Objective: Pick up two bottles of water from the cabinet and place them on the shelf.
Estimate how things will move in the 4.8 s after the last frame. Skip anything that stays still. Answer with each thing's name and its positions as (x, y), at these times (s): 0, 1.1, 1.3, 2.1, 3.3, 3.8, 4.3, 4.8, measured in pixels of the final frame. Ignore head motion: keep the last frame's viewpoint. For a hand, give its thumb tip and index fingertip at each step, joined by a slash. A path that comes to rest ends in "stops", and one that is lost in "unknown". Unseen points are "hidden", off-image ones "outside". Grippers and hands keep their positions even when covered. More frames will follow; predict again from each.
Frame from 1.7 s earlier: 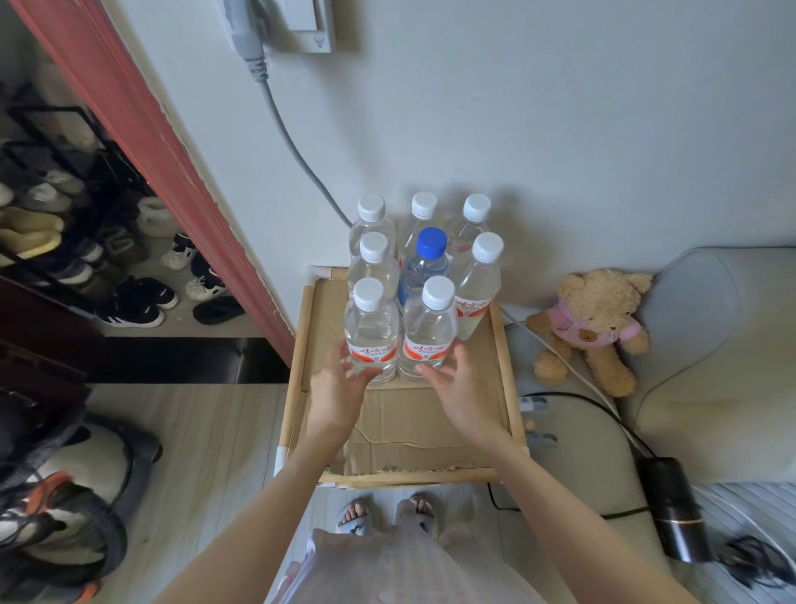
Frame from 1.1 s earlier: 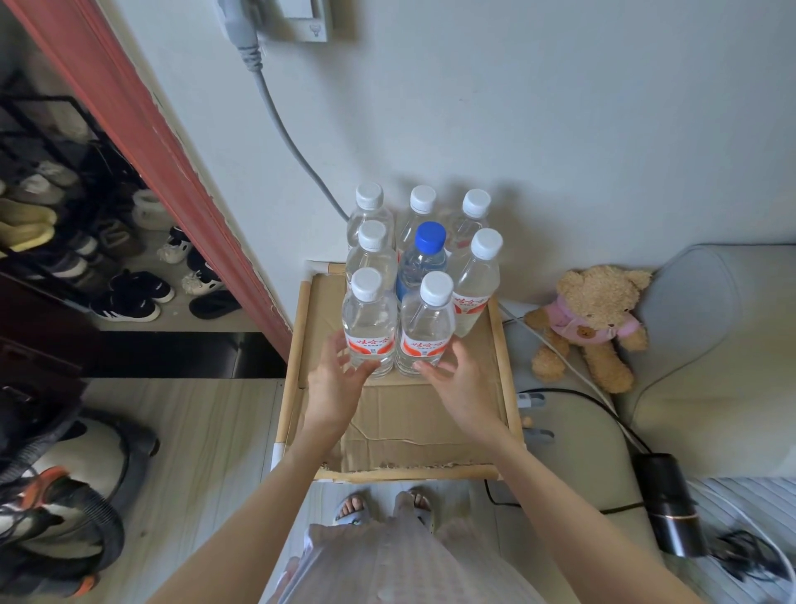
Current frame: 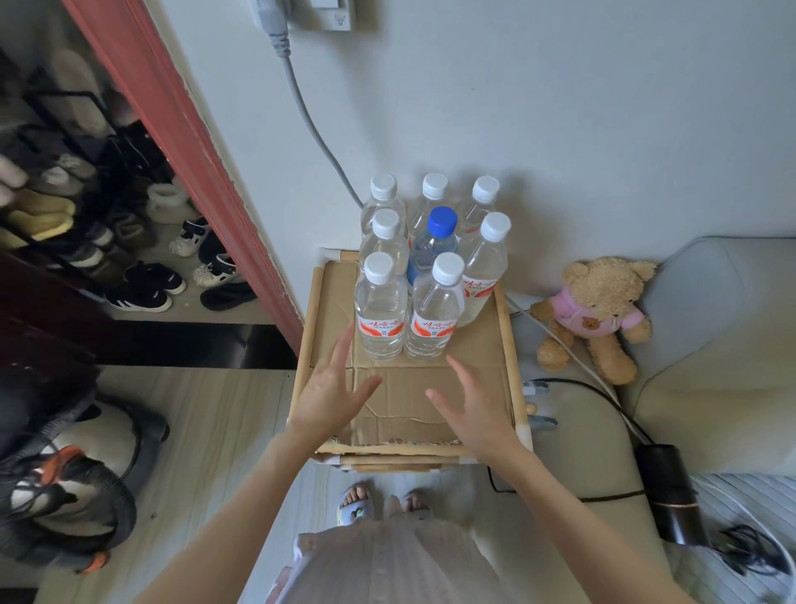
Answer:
right hand: (428, 386)/(446, 350) outside unknown

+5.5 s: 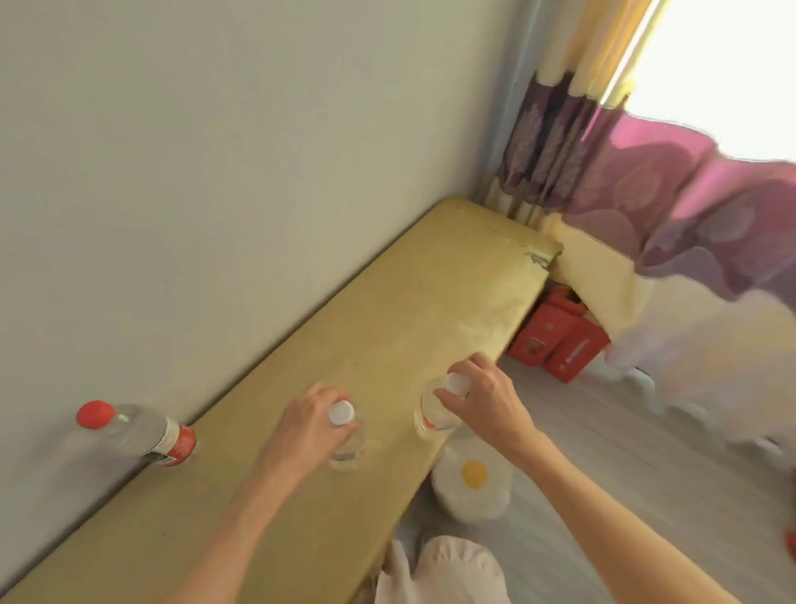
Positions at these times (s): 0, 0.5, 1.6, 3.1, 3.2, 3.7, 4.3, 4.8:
white-capped water bottle: (345, 436) outside hidden hidden hidden hidden hidden hidden
white-capped water bottle: (440, 405) outside hidden hidden hidden hidden hidden hidden
left hand: (355, 417)/(350, 394) outside unknown
right hand: (436, 385)/(448, 368) outside unknown

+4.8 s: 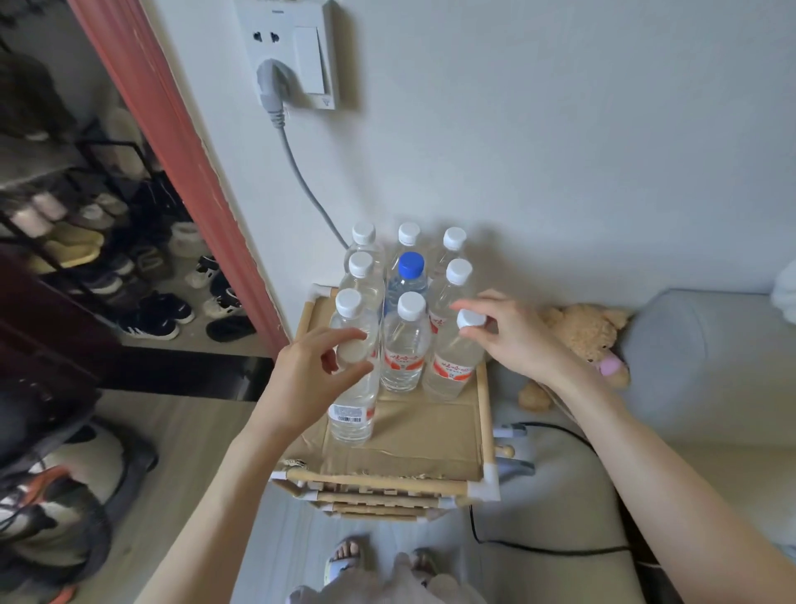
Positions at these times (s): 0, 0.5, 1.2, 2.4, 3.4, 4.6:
white-capped water bottle: (353, 395) (353, 397) (352, 391) (351, 391) (346, 378) (344, 384)
left hand: (371, 360)/(369, 331) (371, 363)/(369, 333) (369, 351)/(358, 321) (345, 357)/(360, 325) (350, 360)/(352, 314) (311, 471)/(298, 406)
right hand: (460, 328)/(447, 305) (446, 338)/(467, 316) (448, 351)/(468, 337) (339, 416)/(366, 378) (352, 407)/(367, 375) (363, 468)/(369, 417)

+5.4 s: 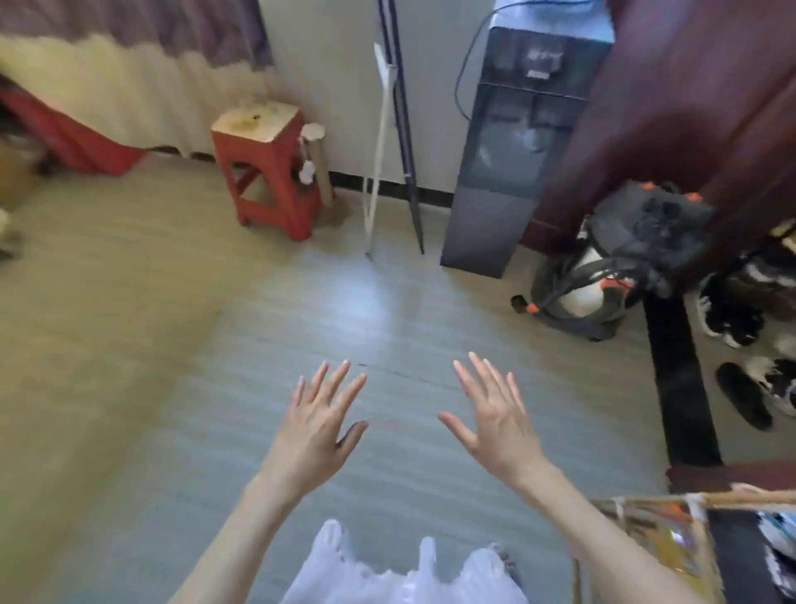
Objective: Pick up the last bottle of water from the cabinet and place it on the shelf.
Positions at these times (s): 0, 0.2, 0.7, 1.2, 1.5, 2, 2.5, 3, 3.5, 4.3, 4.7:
left hand: (369, 413)/(361, 380) (169, 409)/(168, 377) outside outside outside outside outside outside outside outside outside
right hand: (440, 412)/(455, 370) (277, 374)/(289, 327) (7, 254)/(29, 229) outside outside outside outside outside outside outside outside

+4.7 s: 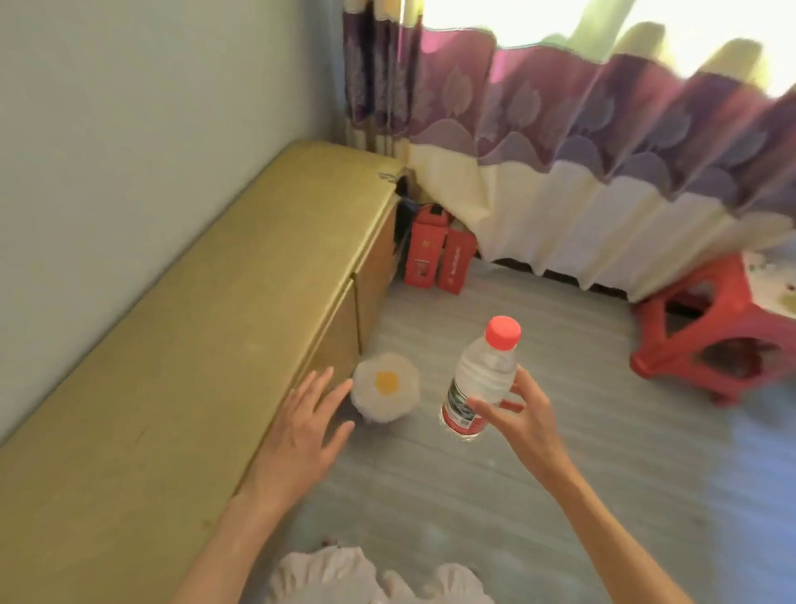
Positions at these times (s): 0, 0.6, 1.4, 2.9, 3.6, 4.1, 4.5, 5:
red-capped water bottle: (480, 380) outside outside hidden hidden hidden hidden hidden
left hand: (350, 424)/(350, 385) outside outside unknown
right hand: (465, 402)/(483, 368) outside outside unknown

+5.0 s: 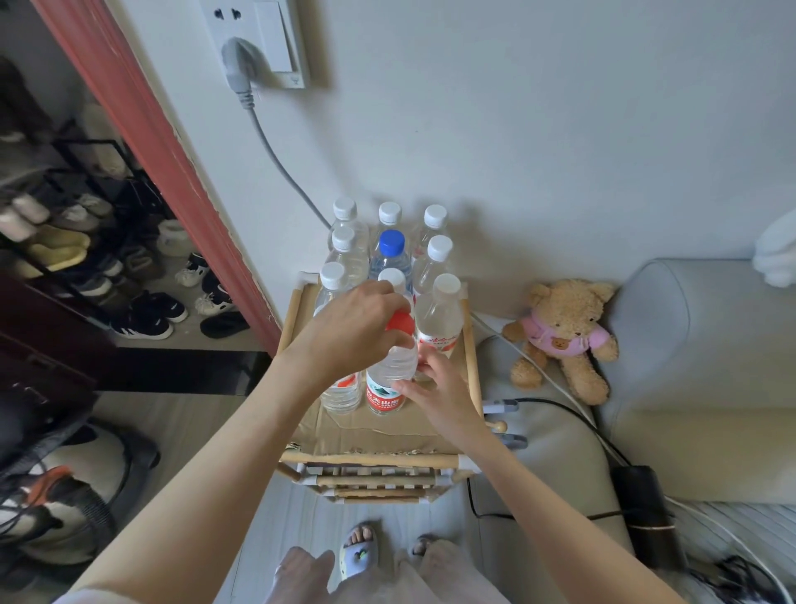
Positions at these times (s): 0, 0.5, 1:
left hand: (417, 327)/(412, 303) (405, 334)/(391, 313) (393, 336)/(394, 308)

